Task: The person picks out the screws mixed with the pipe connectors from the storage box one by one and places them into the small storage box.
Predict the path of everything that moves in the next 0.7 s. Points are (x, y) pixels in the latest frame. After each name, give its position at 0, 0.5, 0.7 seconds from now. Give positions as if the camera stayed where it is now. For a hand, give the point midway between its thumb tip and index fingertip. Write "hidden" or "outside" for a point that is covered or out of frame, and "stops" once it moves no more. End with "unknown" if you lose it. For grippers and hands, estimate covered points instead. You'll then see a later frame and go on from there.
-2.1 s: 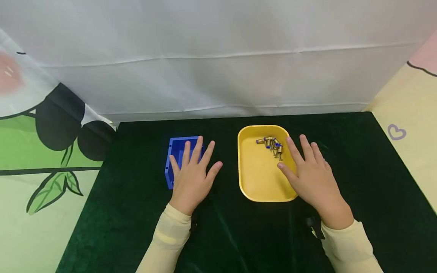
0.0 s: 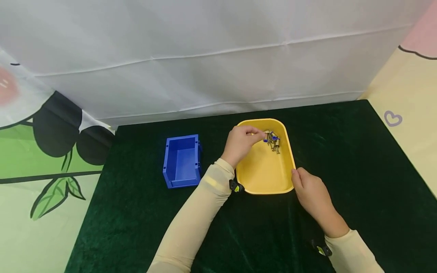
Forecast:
left hand: (257, 135) (267, 128) (267, 131)

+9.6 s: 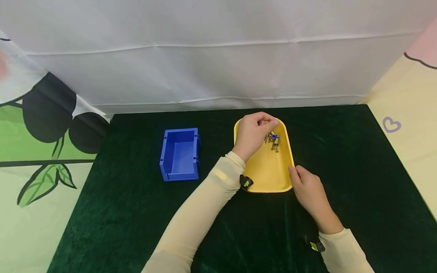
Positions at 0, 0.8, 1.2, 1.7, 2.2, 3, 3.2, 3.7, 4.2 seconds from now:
small metal screw: hidden hidden hidden hidden hidden hidden hidden (254, 134) (227, 134)
left hand: (270, 122) (267, 140) (265, 148) (262, 144) (259, 145) (268, 137) (263, 135) (245, 136) (218, 139)

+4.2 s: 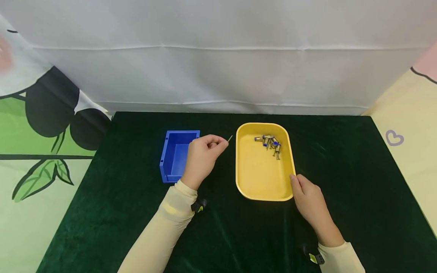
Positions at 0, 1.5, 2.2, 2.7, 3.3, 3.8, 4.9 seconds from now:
small metal screw: (230, 138) (191, 175) stops
left hand: (220, 142) (177, 153) (209, 147) (239, 144) (262, 141) (272, 137) (269, 153)

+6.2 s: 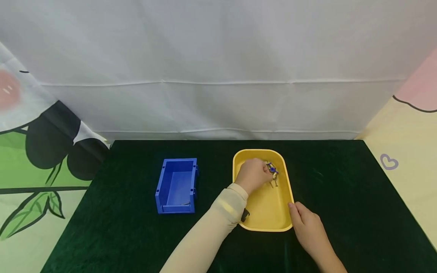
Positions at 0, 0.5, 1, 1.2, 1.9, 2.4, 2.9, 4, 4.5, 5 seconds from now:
small metal screw: hidden hidden (265, 174) (254, 174) (202, 168) (186, 172) (185, 180) hidden hidden hidden
left hand: (262, 178) (268, 176) (255, 178) (245, 178) (193, 173) (179, 179) (177, 185) (178, 185) (192, 178) (222, 176)

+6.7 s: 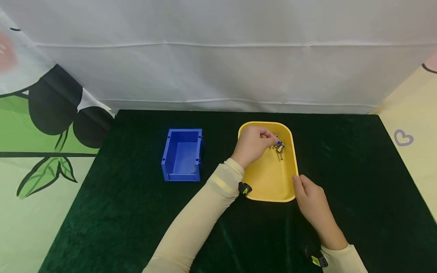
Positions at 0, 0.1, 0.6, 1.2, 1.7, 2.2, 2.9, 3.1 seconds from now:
left hand: (270, 140) (271, 140) (272, 142) (267, 149) (269, 151) (271, 152) (267, 151) (266, 150)

